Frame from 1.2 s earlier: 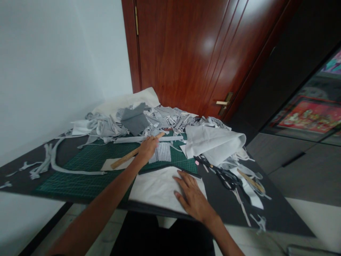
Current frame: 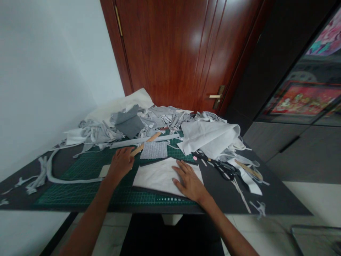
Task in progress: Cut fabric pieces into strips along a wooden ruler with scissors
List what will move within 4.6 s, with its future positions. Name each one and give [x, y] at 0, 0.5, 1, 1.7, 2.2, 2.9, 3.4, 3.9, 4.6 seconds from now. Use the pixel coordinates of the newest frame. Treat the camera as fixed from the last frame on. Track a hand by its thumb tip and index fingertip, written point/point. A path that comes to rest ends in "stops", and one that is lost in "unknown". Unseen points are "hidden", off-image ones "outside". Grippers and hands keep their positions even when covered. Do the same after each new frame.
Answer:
wooden ruler: [136, 151] [131, 146] [175, 175] [171, 176] [168, 176] [171, 163] [174, 161] [174, 161] [172, 165]
white fabric piece with dark underside: [166, 178] [167, 177] [173, 170] [167, 174] [164, 178] [165, 177] stops
left hand: [131, 158]/[134, 150] [127, 154]/[131, 149] [162, 174]/[169, 171] [165, 188]/[171, 186] [163, 193]/[170, 191] [161, 198]/[168, 195] [162, 186]/[165, 189] [168, 168]/[171, 167] [168, 168]/[171, 165]
right hand: [175, 180]/[172, 168] [182, 176]/[178, 165] [189, 180]/[184, 175] [175, 178]/[169, 174] [174, 179]/[168, 176] [175, 164]/[170, 163] [181, 163]/[176, 162] [181, 163]/[176, 160] [182, 166]/[179, 164]

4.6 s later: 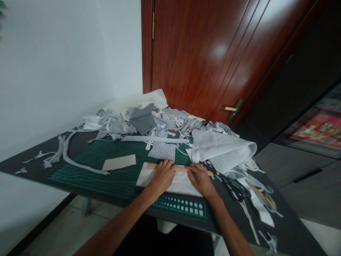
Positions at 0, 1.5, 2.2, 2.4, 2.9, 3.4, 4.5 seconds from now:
wooden ruler: [180, 169] [170, 166] [171, 167] [172, 168] [171, 169] [172, 168] [173, 167]
white fabric piece with dark underside: [172, 180] [170, 182] [170, 185] stops
left hand: [175, 171]/[178, 169] [160, 170]/[165, 167] [160, 172]/[169, 171] [159, 173]/[170, 173] [153, 163]/[148, 152] [153, 164]/[151, 159] [160, 175]/[166, 171]
right hand: [190, 172]/[186, 169] [208, 169]/[203, 166] [208, 169]/[203, 168] [206, 169]/[201, 166] [206, 168]/[204, 166] [194, 179]/[196, 171] [205, 169]/[201, 165]

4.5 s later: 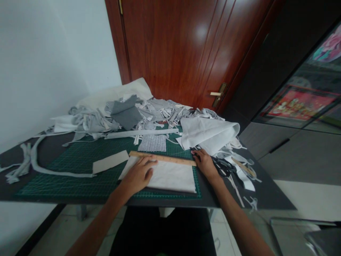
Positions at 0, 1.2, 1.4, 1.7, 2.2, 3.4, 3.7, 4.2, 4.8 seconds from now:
pink tailor's chalk: [194, 154] [162, 162] [161, 162] [160, 161] [165, 162] [196, 165] [185, 158] [175, 153] [174, 153]
left hand: [151, 169]/[157, 164] [151, 172]/[157, 159] [151, 173]/[157, 160] [152, 172]/[157, 159] [152, 171]/[157, 159] [153, 171]/[157, 160] [158, 168]/[158, 161] [161, 172]/[171, 160] [176, 180]/[178, 164]
right hand: [195, 155]/[191, 152] [162, 163]/[160, 163] [161, 162]/[160, 163] [161, 162]/[159, 162] [167, 162]/[166, 164] [195, 166]/[196, 168] [184, 158]/[186, 160] [175, 153]/[176, 154] [173, 153]/[174, 154]

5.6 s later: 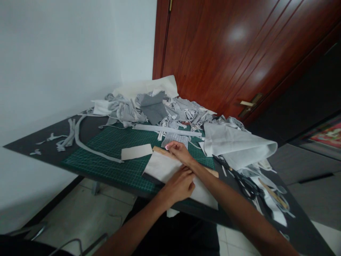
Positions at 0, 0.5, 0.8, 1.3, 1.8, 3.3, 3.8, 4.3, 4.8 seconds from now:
pink tailor's chalk: [167, 147] [167, 148] [164, 152] [164, 152] [165, 152] [183, 156] [181, 155] [165, 155] [166, 153]
left hand: [193, 181]/[198, 178] [160, 161]/[163, 150] [164, 165]/[162, 151] [166, 166]/[162, 151] [166, 166]/[162, 150] [166, 166]/[166, 150] [177, 176]/[183, 161] [179, 178]/[183, 167] [180, 179]/[184, 167]
right hand: [165, 147]/[166, 149] [165, 148]/[166, 150] [162, 154]/[163, 154] [162, 155]/[163, 156] [165, 155]/[165, 158] [181, 156]/[182, 157] [181, 155]/[181, 156] [167, 158]/[166, 159] [167, 157]/[167, 158]

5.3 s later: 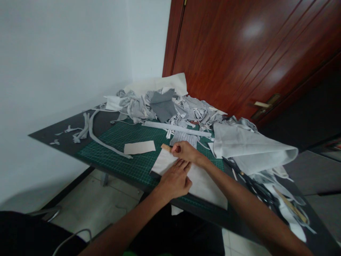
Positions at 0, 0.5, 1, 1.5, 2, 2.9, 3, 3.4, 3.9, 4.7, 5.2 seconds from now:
white fabric piece with dark underside: [189, 181] [189, 181] [189, 181] [189, 181] [189, 181] [189, 181] [189, 181] [189, 181] [189, 181] [191, 174] [188, 178]
pink tailor's chalk: [174, 150] [164, 148] [168, 149] [180, 153] [165, 149] [169, 148] [167, 148] [158, 143] [205, 147] stops
left hand: [189, 179]/[192, 164] [189, 180]/[190, 171] [189, 179]/[192, 168] [189, 179]/[191, 168] [188, 179]/[190, 171] [189, 179]/[191, 169] [188, 179]/[191, 170] [187, 179]/[189, 169] [185, 177]/[192, 161] [185, 174]/[195, 162] [177, 173]/[192, 165]
right hand: [173, 153]/[173, 155] [164, 149]/[163, 150] [168, 151]/[168, 153] [181, 158]/[179, 159] [166, 150]/[165, 152] [168, 151]/[168, 153] [166, 150]/[166, 152] [159, 144]/[158, 145] [207, 148]/[206, 145] [227, 174]/[220, 170] [224, 186]/[219, 181]

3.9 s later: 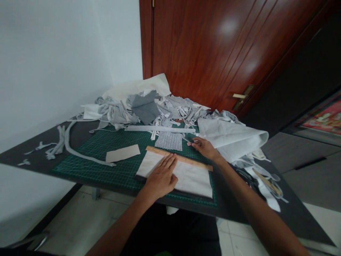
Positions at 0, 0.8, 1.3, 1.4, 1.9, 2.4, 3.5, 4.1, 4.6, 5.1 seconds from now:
wooden ruler: [179, 158] [179, 156] [179, 160] [180, 162] [180, 167] stops
black-handled scissors: [243, 175] [243, 175] [243, 175] [243, 175] [243, 175] [243, 175] [236, 172] [275, 215] [244, 246] hidden
left hand: [172, 176]/[178, 159] [172, 173]/[181, 160] [164, 174]/[178, 163] [162, 175]/[177, 164] [175, 166]/[177, 166] [184, 174]/[185, 174] [184, 172]/[186, 172] stops
right hand: [192, 145]/[191, 142] [211, 166]/[205, 164] [209, 178]/[204, 174] [207, 183]/[203, 178] [206, 194]/[202, 187] [206, 195]/[202, 188] [245, 183]/[238, 175] [282, 230]/[278, 241] outside unknown

